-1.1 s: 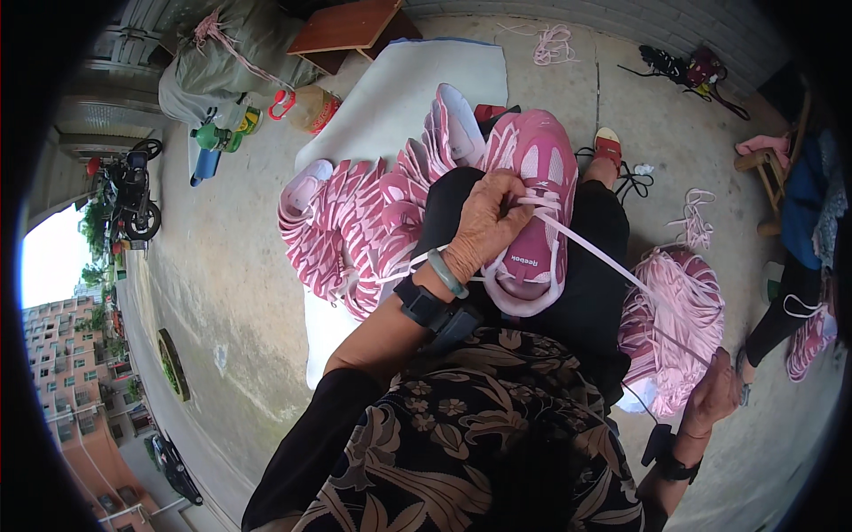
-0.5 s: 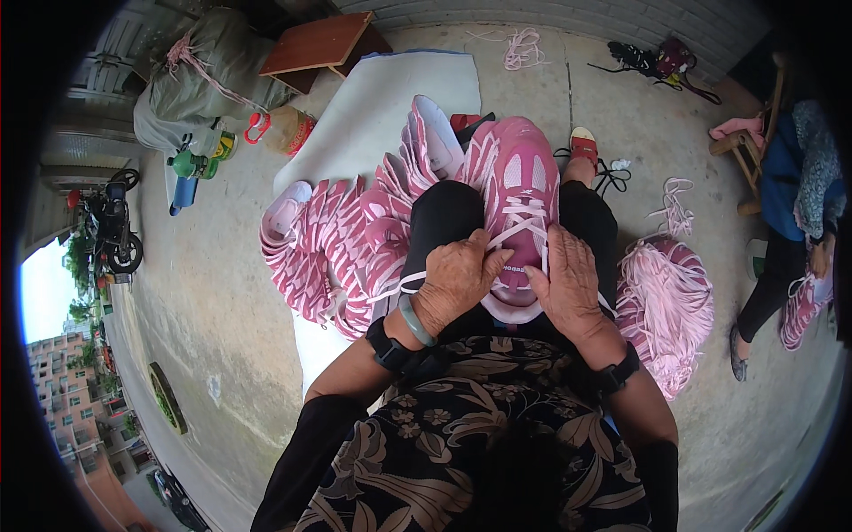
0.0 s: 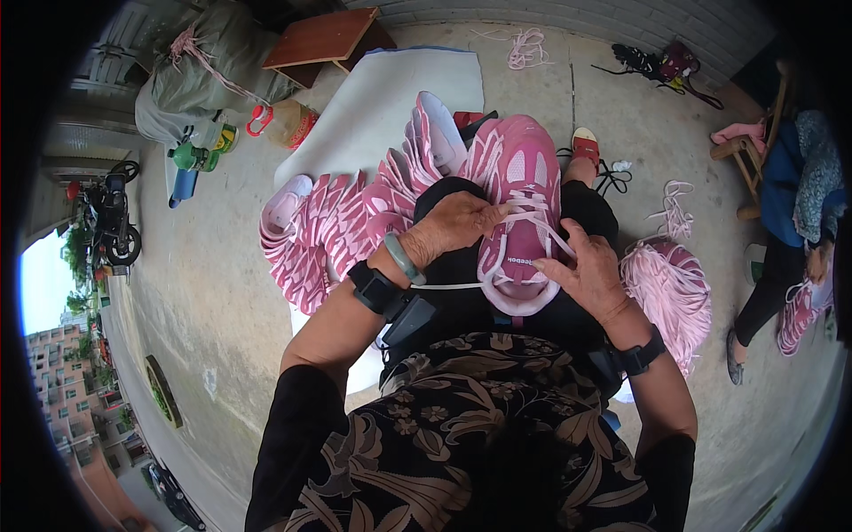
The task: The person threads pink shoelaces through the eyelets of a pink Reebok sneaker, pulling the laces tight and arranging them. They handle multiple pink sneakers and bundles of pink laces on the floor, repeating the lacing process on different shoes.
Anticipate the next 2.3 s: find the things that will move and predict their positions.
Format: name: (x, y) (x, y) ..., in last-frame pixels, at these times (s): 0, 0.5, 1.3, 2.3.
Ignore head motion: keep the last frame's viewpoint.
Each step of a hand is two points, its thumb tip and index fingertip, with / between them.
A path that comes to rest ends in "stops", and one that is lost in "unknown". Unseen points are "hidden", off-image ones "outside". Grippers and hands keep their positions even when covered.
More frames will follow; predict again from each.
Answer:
left hand: (511, 216)/(485, 236) (454, 224)/(467, 215) (150, 283)/(152, 293) (493, 192)/(498, 212)
right hand: (548, 259)/(566, 225) (598, 242)/(599, 242) (823, 333)/(821, 331) (565, 214)/(563, 208)

